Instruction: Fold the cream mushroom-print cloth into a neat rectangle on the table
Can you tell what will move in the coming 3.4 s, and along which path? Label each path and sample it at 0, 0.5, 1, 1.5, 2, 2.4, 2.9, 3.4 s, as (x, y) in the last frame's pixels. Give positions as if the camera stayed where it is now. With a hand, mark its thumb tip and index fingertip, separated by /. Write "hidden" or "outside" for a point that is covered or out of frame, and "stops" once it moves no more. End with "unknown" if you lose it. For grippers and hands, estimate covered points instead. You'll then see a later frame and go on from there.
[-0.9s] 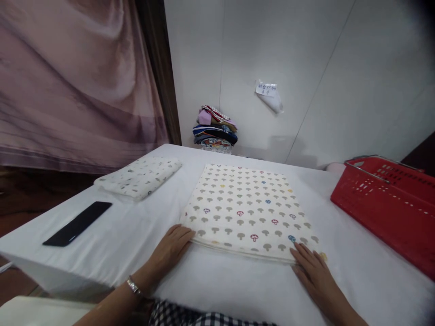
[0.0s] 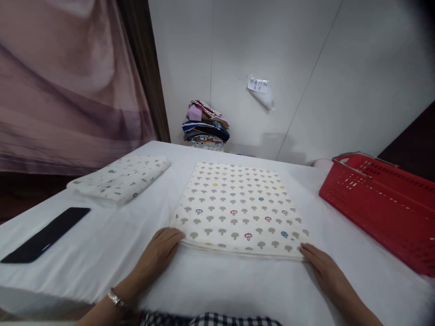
cream mushroom-print cloth: (238, 205) (239, 205) (239, 204) (245, 208) (245, 212) (244, 210) stops
right hand: (313, 262)/(300, 250) (313, 259)/(302, 249) (317, 266)/(302, 250) (268, 266)/(256, 258) (220, 261)/(208, 251) (236, 257)/(225, 247) (308, 265)/(302, 249) (313, 266)/(304, 250)

